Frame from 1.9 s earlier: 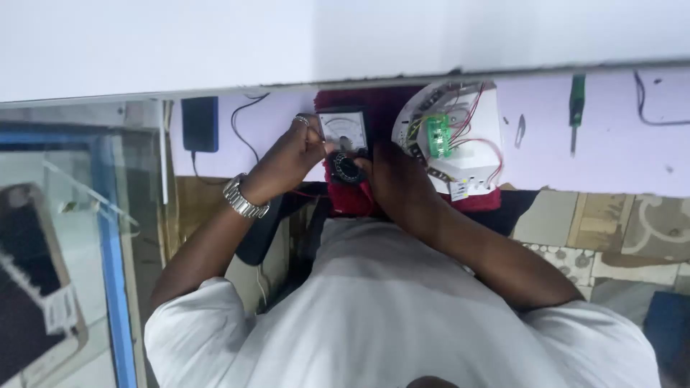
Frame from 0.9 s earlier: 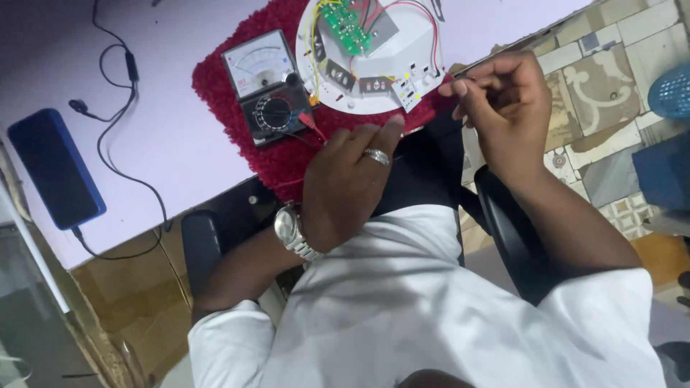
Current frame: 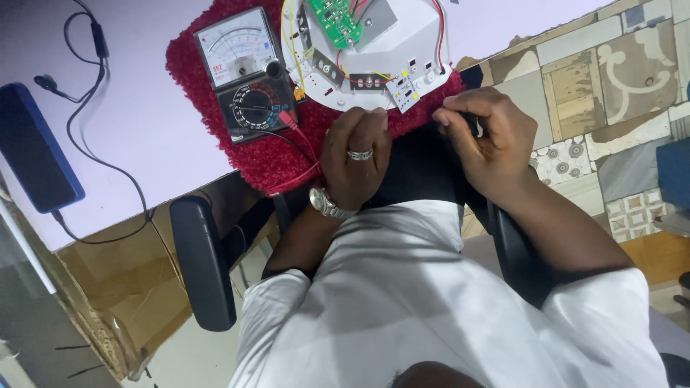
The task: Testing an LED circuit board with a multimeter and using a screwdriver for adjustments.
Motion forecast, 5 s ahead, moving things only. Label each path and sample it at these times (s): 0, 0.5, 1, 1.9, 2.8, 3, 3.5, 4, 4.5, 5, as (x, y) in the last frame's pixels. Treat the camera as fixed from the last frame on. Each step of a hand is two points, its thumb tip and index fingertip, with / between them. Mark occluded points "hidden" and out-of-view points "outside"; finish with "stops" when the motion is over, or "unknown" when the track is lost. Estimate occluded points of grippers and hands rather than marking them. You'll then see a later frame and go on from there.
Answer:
black test probe with lead: (444, 111) (451, 81) (438, 90) (402, 109) (397, 108) (395, 108) (400, 109) (397, 114) (391, 113) (393, 110)
left hand: (382, 115)/(380, 107) (365, 109)/(367, 110) (388, 131)/(386, 130) (375, 126)/(375, 126) (382, 120)/(375, 119) (385, 119)/(378, 118) stops
right hand: (442, 110)/(449, 97) (441, 90)/(460, 78) (429, 104)/(436, 100) (410, 119)/(405, 117) (404, 116)/(401, 117) (403, 119)/(402, 118) (409, 124)/(408, 118) (405, 120)/(402, 117) (399, 120)/(396, 117) (399, 115)/(398, 113)

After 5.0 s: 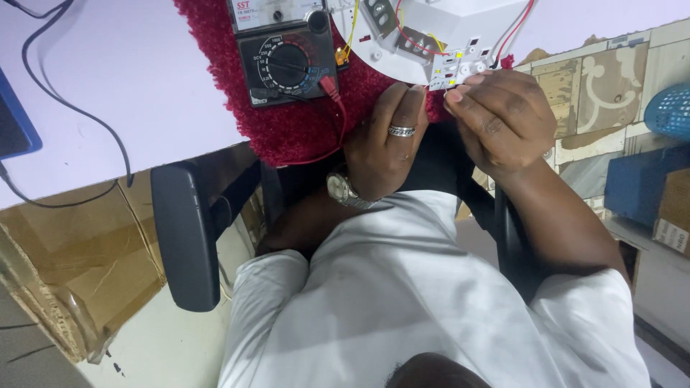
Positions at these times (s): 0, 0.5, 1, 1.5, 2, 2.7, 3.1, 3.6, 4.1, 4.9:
red test probe with lead: (423, 88) (421, 89) (426, 94) (424, 93) (423, 93) (423, 92) (423, 90) (428, 86) (425, 70) (425, 67)
black test probe with lead: (448, 93) (449, 92) (450, 91) (451, 90) (452, 90) (452, 87) (455, 85) (488, 82) (468, 73) (458, 74)
left hand: (426, 98)/(421, 92) (423, 99)/(419, 93) (429, 109)/(424, 98) (426, 105)/(422, 97) (425, 105)/(422, 97) (422, 104)/(420, 97) (421, 100)/(419, 95) (429, 92)/(425, 88) (430, 80)/(425, 72) (426, 78)/(422, 69)
right hand: (454, 99)/(453, 97) (456, 102)/(453, 97) (456, 103)/(453, 96) (456, 100)/(454, 96) (458, 99)/(455, 94) (457, 100)/(454, 93) (459, 97)/(457, 90) (489, 89)/(495, 85) (476, 68)/(478, 73) (465, 70)/(465, 72)

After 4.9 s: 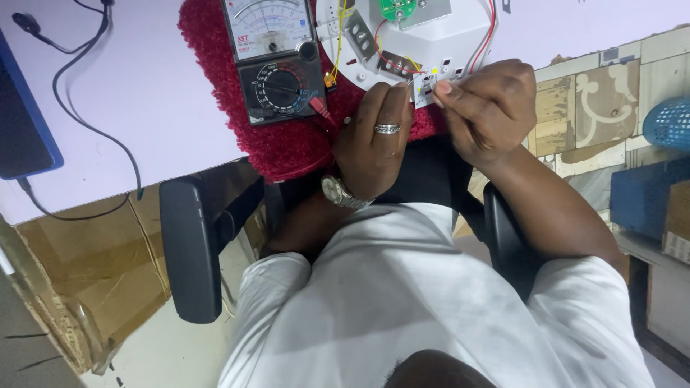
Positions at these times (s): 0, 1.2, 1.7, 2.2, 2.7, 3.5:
red test probe with lead: (408, 86) (410, 103) (384, 137) (390, 144) (425, 162) (424, 197)
black test probe with lead: (434, 92) (480, 81) (493, 87) (470, 116) (436, 189) (436, 189)
left hand: (410, 96)/(404, 88) (405, 107)/(405, 100) (387, 149)/(376, 103) (386, 160)/(406, 141) (440, 223)/(434, 166) (423, 229)/(436, 208)
right hand: (441, 88)/(440, 90) (495, 81)/(499, 82) (496, 100)/(513, 55) (471, 128)/(496, 90) (437, 191)/(491, 166) (444, 182)/(453, 174)

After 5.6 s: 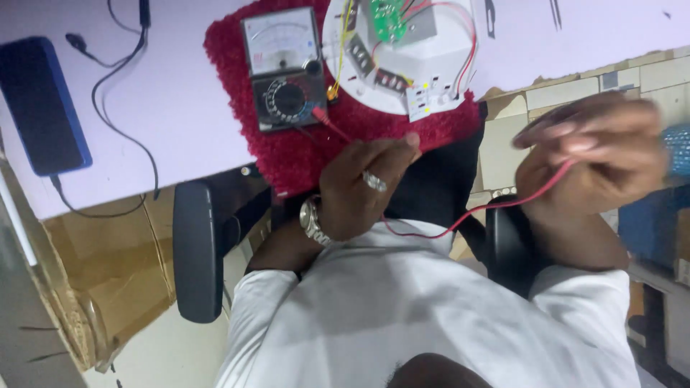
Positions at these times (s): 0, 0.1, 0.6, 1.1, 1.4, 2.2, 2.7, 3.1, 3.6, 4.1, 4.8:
red test probe with lead: (566, 164) (525, 152) (463, 183) (515, 165) (472, 196) (432, 115) (429, 112) stops
black test probe with lead: (410, 145) (419, 141) (405, 166) (420, 155) (410, 137) (403, 104) stops
left hand: (410, 151)/(412, 140) (424, 151)/(424, 138) (418, 163)/(418, 164) (425, 167)/(431, 158) (422, 144)/(415, 135) (411, 121)/(415, 105) (410, 125)/(412, 105) (410, 125)/(412, 107) (408, 119)/(411, 103) (410, 113)/(406, 100) (413, 115)/(409, 101)
right hand: (565, 143)/(569, 136) (525, 145)/(523, 137) (458, 173)/(460, 177) (524, 139)/(524, 159) (487, 202)/(474, 193) (439, 124)/(435, 119) (433, 121)/(431, 111) (429, 120)/(428, 110) (426, 113)/(432, 107) (432, 104)/(433, 106) (431, 103)/(440, 105)

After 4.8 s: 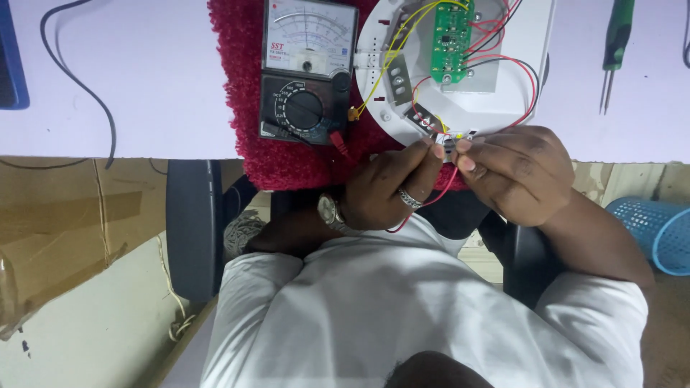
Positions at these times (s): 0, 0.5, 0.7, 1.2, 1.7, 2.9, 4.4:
red test probe with lead: (457, 161) (457, 159) (459, 159) (460, 159) (458, 154) (461, 151) (472, 178)
right hand: (462, 157)/(473, 165) (461, 151)/(473, 165) (466, 156)/(475, 163) (466, 154)/(473, 162) (463, 152)/(469, 158) (463, 147)/(473, 156) (472, 172)/(480, 181)

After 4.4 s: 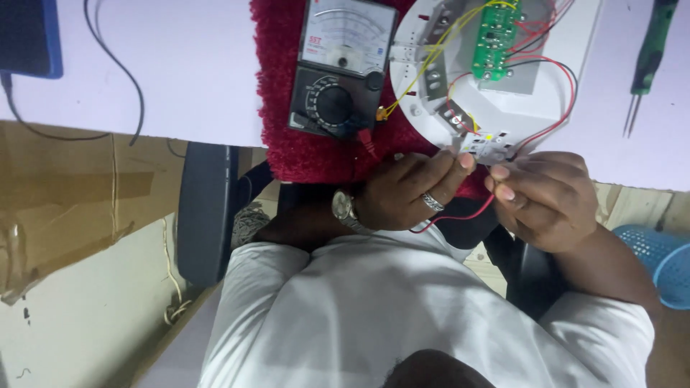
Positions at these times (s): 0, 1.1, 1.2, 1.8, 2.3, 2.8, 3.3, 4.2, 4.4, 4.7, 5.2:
red test probe with lead: (495, 189) (497, 171) (497, 171) (492, 169) (487, 167) (486, 163) (490, 186) (365, 171) stops
black test probe with lead: (458, 154) (454, 156) (454, 157) (454, 152) (453, 148) (455, 145) (439, 197) (304, 149) stops
left hand: (465, 174)/(469, 159) (466, 163)/(467, 163) (466, 162)/(466, 162) (463, 162)/(466, 157) (451, 161)/(464, 153) (457, 156)/(464, 149) (453, 207)/(445, 207) (304, 151)/(301, 151) stops
right hand: (495, 183)/(503, 192) (497, 170)/(507, 174) (497, 169)/(506, 174) (493, 172)/(505, 176) (491, 163)/(500, 172) (490, 161)/(499, 168) (489, 189)/(494, 183) (344, 102)/(346, 95) (345, 96)/(350, 99) (343, 94)/(348, 102) (349, 112)/(361, 113)

